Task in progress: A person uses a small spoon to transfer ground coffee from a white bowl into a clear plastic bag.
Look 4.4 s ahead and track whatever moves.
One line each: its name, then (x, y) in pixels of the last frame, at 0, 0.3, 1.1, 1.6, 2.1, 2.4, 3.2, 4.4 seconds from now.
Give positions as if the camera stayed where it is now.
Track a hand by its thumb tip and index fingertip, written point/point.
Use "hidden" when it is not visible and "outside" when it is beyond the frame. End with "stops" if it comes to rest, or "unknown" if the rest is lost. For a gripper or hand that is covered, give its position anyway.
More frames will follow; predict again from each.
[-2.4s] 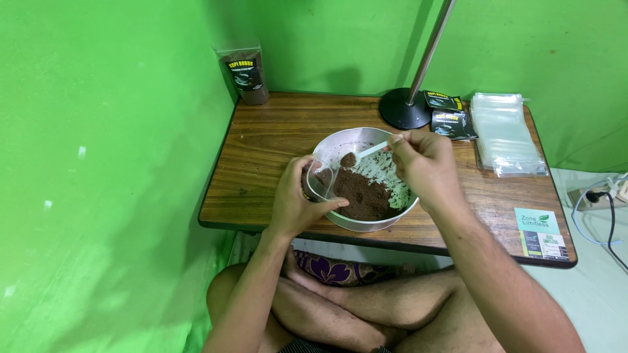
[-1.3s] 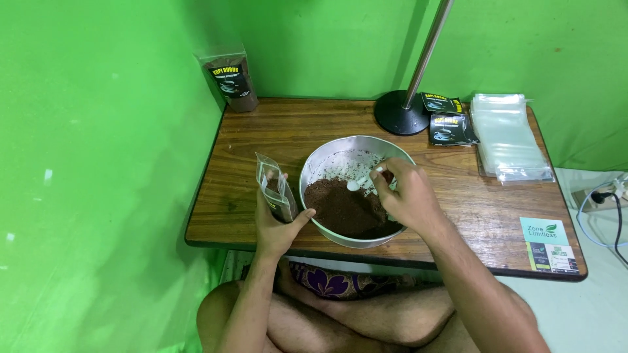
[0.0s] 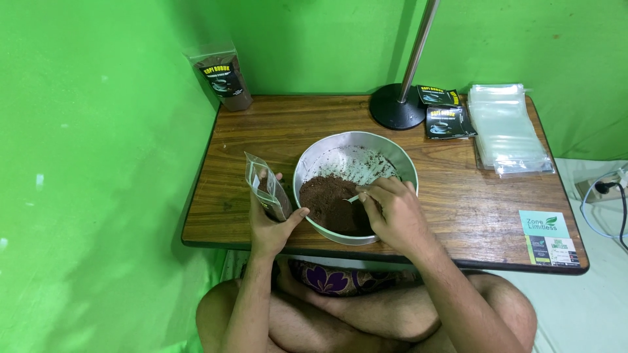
right hand: (368, 199)/(364, 199) (369, 197)/(364, 192) (377, 189)/(373, 185) (370, 199)/(364, 193) (374, 198)/(368, 192) (379, 196)/(376, 190) (371, 200)/(368, 194) (371, 201)/(366, 195)

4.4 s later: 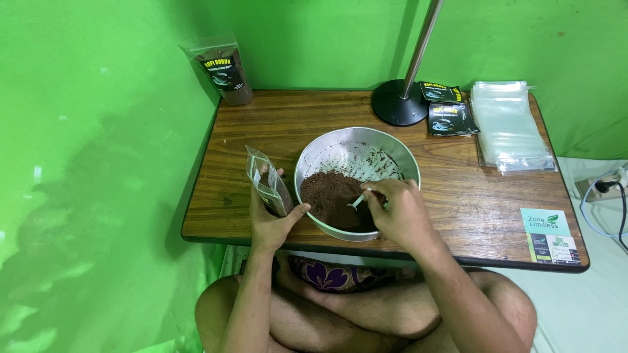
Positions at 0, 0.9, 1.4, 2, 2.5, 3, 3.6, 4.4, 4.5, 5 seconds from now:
small white plastic spoon: (359, 200) (363, 187) (356, 184) (361, 198) (375, 191) (365, 184) (345, 167) (329, 164) (321, 164) (322, 163)
open clear zip bag partly filled with coffee: (269, 183) (271, 181) (272, 180) (269, 182) (259, 175) (257, 177) stops
left hand: (310, 206)/(270, 170) (308, 206)/(268, 170) (309, 207)/(267, 170) (311, 208)/(263, 170) (295, 190)/(235, 169) (293, 192)/(230, 172) (289, 199)/(242, 169) stops
right hand: (372, 198)/(368, 192) (384, 185)/(385, 184) (375, 186)/(381, 182) (375, 201)/(375, 197) (399, 191)/(396, 190) (390, 180)/(385, 175) (359, 160)/(354, 158) (342, 150)/(335, 150) (335, 155)/(329, 157) (335, 148)/(330, 149)

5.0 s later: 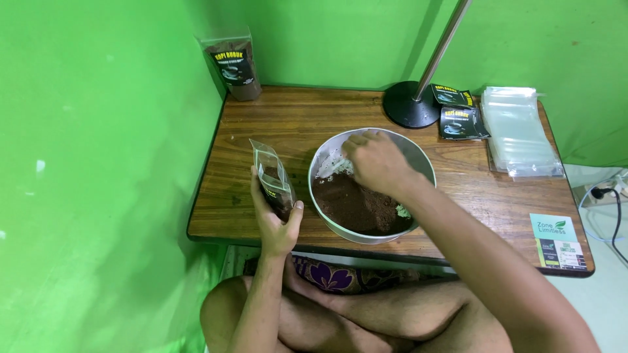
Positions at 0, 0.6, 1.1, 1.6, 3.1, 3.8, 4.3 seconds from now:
small white plastic spoon: (339, 165) (348, 183) (361, 188) (375, 186) (382, 185) (378, 198) (385, 193)
right hand: (354, 151)/(347, 151) (368, 170)/(361, 170) (385, 181)/(384, 181) (401, 183)/(403, 182) (406, 184)/(400, 171) (394, 197)/(392, 188) (406, 192)/(404, 184)

